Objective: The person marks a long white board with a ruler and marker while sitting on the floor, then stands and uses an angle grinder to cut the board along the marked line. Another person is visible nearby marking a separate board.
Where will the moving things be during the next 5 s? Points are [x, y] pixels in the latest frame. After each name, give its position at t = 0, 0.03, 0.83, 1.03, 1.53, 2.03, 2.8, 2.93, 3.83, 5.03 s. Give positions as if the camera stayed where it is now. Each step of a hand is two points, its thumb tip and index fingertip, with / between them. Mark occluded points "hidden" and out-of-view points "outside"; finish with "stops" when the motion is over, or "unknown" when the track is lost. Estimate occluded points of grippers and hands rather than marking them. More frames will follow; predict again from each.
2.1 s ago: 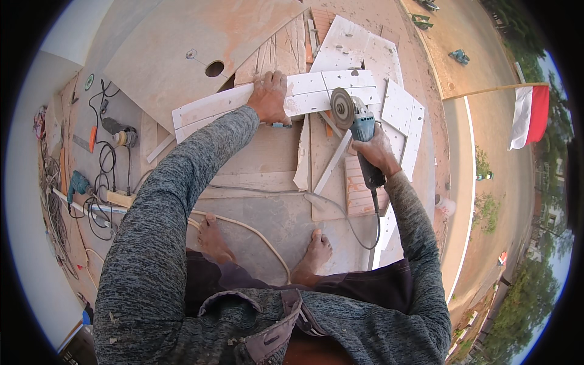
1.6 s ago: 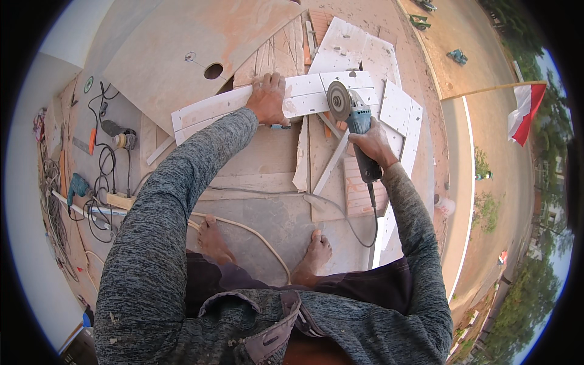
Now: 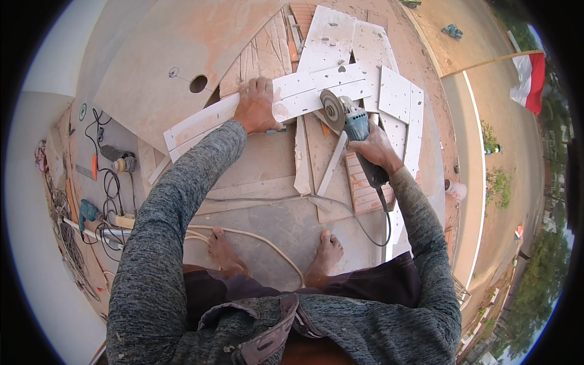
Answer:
teal angle grinder: [357, 130] [356, 130] [352, 116] [351, 115] [347, 107] [344, 99] [374, 107] [384, 112] [399, 130] [390, 142]
long white speckled board: [266, 102] [266, 102] [267, 101] [267, 101] [265, 102] [263, 101] [242, 113] [256, 105] [297, 74] [288, 88]
left hand: [277, 127]/[269, 82] [277, 126]/[268, 82] [276, 126]/[269, 80] [275, 126]/[268, 81] [276, 127]/[267, 81] [277, 127]/[268, 81] [257, 137]/[253, 87] [260, 133]/[256, 87] [315, 81]/[274, 53] [268, 159]/[268, 101]
right hand: [353, 146]/[363, 131] [353, 145]/[362, 130] [348, 134]/[358, 118] [347, 132]/[358, 117] [345, 124]/[353, 110] [341, 116]/[350, 103] [369, 116]/[373, 108] [378, 121]/[380, 116] [394, 139]/[394, 130] [382, 156]/[385, 145]

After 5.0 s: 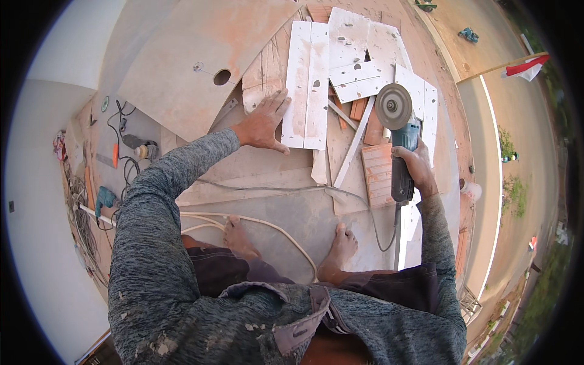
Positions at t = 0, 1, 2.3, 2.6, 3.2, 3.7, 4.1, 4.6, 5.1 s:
teal angle grinder: [404, 137] [364, 163] [352, 172] [352, 172] [351, 168] [351, 164] [350, 160] [350, 153] [350, 147]
left hand: [287, 152]/[288, 97] [300, 147]/[298, 89] unknown
right hand: [396, 150]/[400, 140] [352, 176]/[364, 163] [340, 183]/[355, 169] [340, 185]/[355, 168] [339, 181]/[359, 166] [339, 175]/[357, 163] [339, 173]/[357, 159] [337, 166]/[355, 154] [337, 160]/[355, 146]

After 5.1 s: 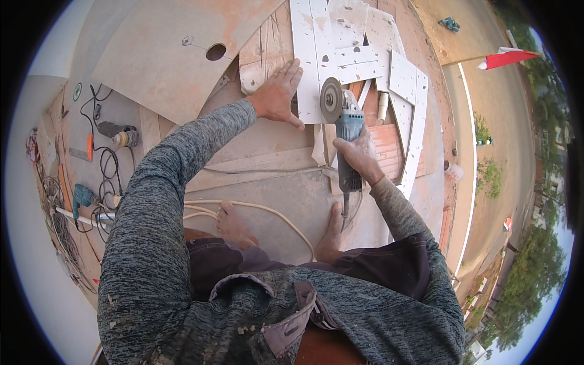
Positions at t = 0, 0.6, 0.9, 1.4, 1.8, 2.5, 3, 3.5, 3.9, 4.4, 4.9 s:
teal angle grinder: [349, 128] [348, 118] [347, 112] [346, 105] [346, 99] [344, 86] [344, 79] [343, 71] [343, 64] [343, 58] [341, 51]
right hand: [337, 140]/[352, 127] [336, 131]/[352, 121] [335, 126]/[352, 116] [335, 119]/[352, 110] [335, 113]/[350, 106] [334, 99]/[350, 93] [333, 92]/[352, 83] [333, 83]/[351, 78] [333, 77]/[350, 72] [333, 70]/[348, 66] [331, 64]/[345, 58]

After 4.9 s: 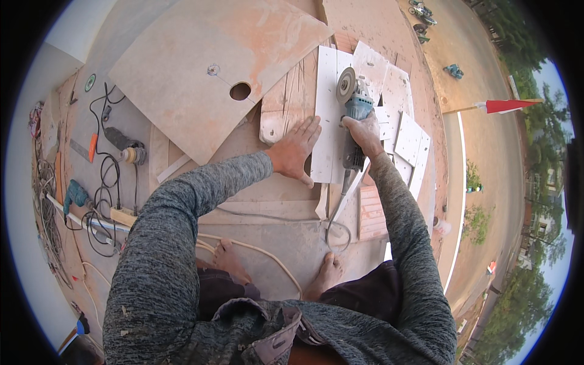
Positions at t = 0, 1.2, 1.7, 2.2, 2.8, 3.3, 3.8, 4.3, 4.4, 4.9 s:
teal angle grinder: [358, 109] [356, 95] [359, 90] [359, 84] [358, 78] [357, 71] [357, 67] stops
right hand: [346, 121]/[359, 116] [347, 106]/[360, 104] [349, 101]/[359, 99] [349, 94]/[356, 96] [348, 88]/[358, 88] [348, 83]/[353, 85] [346, 77]/[352, 80] stops

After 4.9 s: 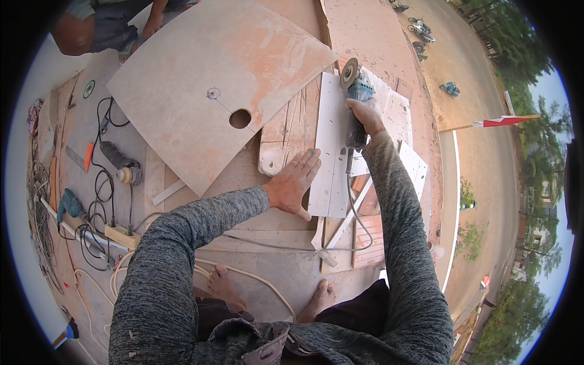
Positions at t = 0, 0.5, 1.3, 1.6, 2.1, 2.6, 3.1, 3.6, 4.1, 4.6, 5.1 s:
teal angle grinder: [359, 94] [358, 98] [358, 94] [358, 94] [359, 99] [359, 101] [361, 106] [359, 115] [359, 127] [357, 140] [358, 154]
right hand: [348, 102]/[351, 108] [349, 107]/[352, 112] [350, 102]/[353, 107] [349, 102]/[352, 107] [349, 108]/[353, 114] [350, 110]/[354, 115] [349, 118]/[354, 118] [352, 125]/[356, 126] [350, 138]/[355, 138] [348, 153]/[358, 147] [346, 166]/[361, 160]

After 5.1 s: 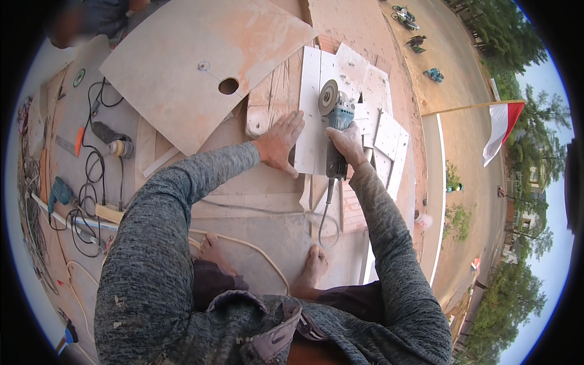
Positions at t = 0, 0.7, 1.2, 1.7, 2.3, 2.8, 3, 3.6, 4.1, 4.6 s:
teal angle grinder: [339, 120] [337, 134] [337, 147] [337, 155] [335, 169] [334, 176] [334, 179] [333, 188] [332, 194] [331, 201]
right hand: [329, 130]/[343, 127] [327, 145]/[341, 139] [327, 158]/[340, 151] [326, 168]/[341, 160] [324, 180]/[337, 172] [323, 188]/[337, 179] [323, 191]/[336, 181] [322, 200]/[335, 190] [321, 206]/[335, 191] [320, 214]/[334, 203]

